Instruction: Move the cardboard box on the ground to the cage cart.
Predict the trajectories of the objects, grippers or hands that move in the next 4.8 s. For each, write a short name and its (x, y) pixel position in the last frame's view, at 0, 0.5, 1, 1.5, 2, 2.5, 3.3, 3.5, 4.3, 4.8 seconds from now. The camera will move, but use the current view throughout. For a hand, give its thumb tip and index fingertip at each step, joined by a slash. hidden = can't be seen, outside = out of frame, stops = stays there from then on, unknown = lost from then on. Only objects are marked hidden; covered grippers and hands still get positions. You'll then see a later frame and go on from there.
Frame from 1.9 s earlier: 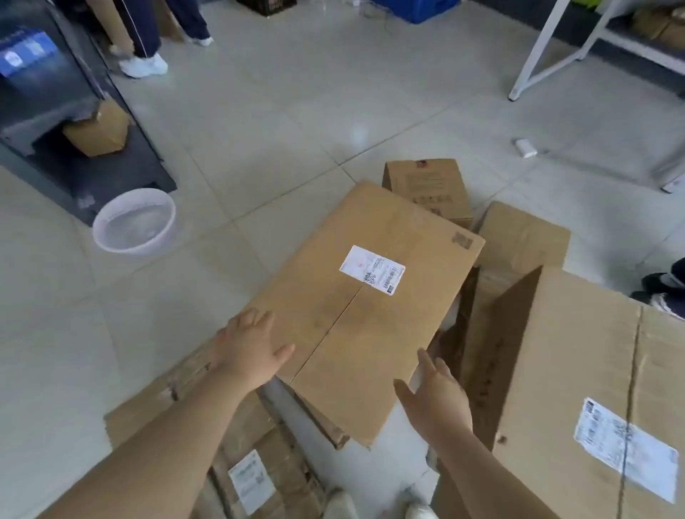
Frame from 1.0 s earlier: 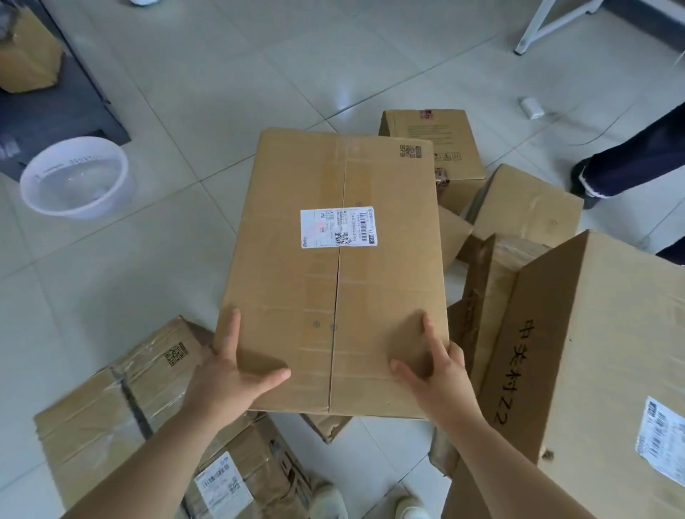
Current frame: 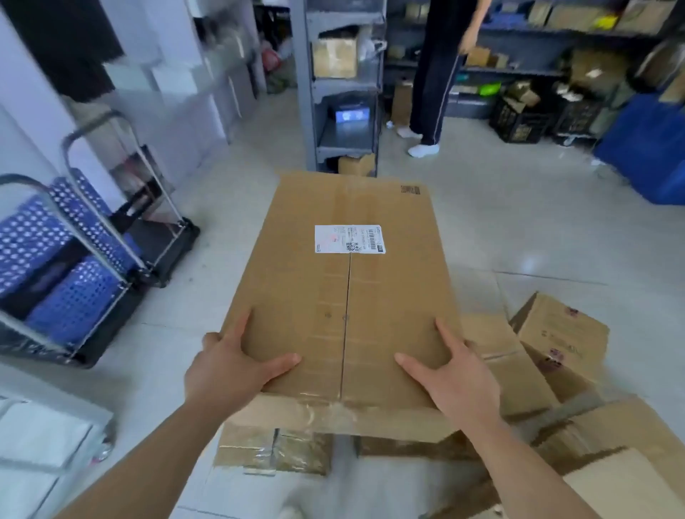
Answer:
smooth brown cardboard box with white label: (348, 300) outside hidden hidden hidden hidden outside outside hidden hidden
left hand: (298, 353)/(248, 301) outside unknown
right hand: (397, 353)/(437, 313) outside unknown

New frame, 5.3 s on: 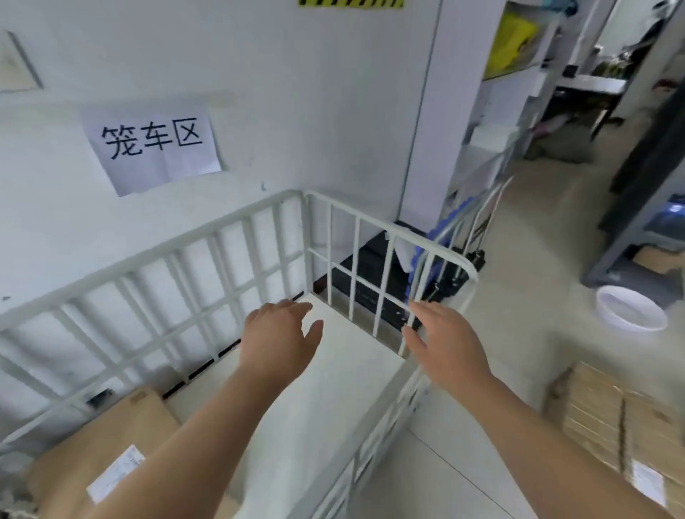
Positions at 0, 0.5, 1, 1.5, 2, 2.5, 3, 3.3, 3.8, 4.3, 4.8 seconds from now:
left hand: (318, 316)/(312, 303) outside outside outside outside outside outside outside outside outside outside
right hand: (406, 324)/(410, 303) outside outside outside outside outside outside outside outside outside outside

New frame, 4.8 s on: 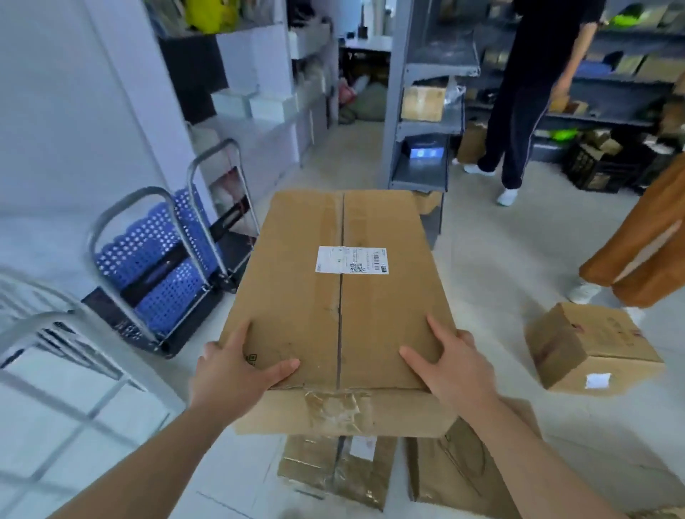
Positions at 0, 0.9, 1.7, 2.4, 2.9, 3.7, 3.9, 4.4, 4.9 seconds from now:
brown cardboard box with dark center seam: (341, 302) outside outside outside outside outside outside outside outside
left hand: (298, 359)/(247, 314) outside outside outside outside outside outside outside outside
right hand: (401, 343)/(430, 307) outside outside outside outside outside outside outside outside

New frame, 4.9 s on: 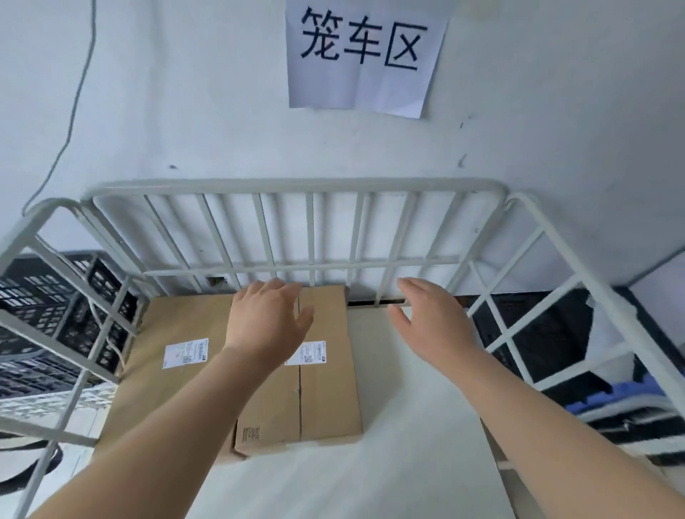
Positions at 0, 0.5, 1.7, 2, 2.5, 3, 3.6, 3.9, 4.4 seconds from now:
left hand: (310, 301)/(299, 288) (500, 507)/(472, 445) unknown
right hand: (394, 301)/(407, 304) outside unknown

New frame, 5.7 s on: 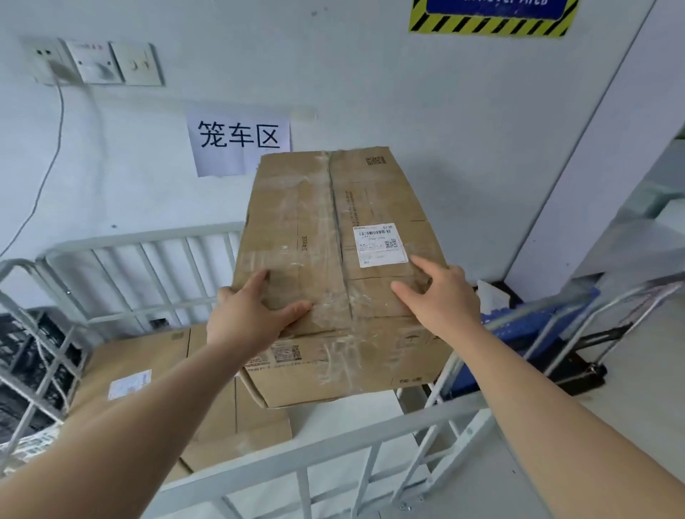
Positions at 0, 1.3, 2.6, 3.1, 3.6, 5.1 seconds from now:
worn, heavily taped cardboard box: (342, 273) (338, 340) (326, 344) stops
left hand: (311, 299)/(264, 264) (331, 352)/(307, 346) (320, 353)/(313, 353) (337, 299)/(328, 298) (398, 317)/(395, 307) unknown
right hand: (393, 280)/(412, 253) (362, 342)/(371, 331) (361, 347)/(364, 343) (379, 296)/(383, 291) (443, 337)/(457, 324) unknown

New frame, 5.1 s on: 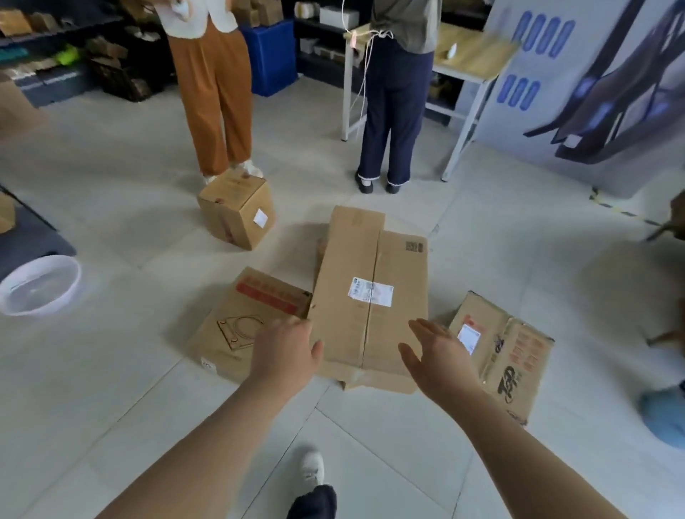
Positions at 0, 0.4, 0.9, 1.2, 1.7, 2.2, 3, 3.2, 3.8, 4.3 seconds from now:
large cardboard box with handwriting on its side: (369, 305) (369, 305) (369, 301) (369, 301) (351, 283) (269, 265) outside hidden hidden hidden
left hand: (322, 335)/(308, 327) (332, 317)/(323, 308) (339, 340)/(322, 310) (343, 339)/(322, 308) (326, 310)/(297, 286) (264, 325)/(201, 317) unknown
right hand: (402, 343)/(410, 319) (401, 326)/(408, 313) (400, 345)/(413, 326) (395, 339)/(412, 322) (386, 308)/(402, 295) (340, 277)/(345, 249) outside unknown

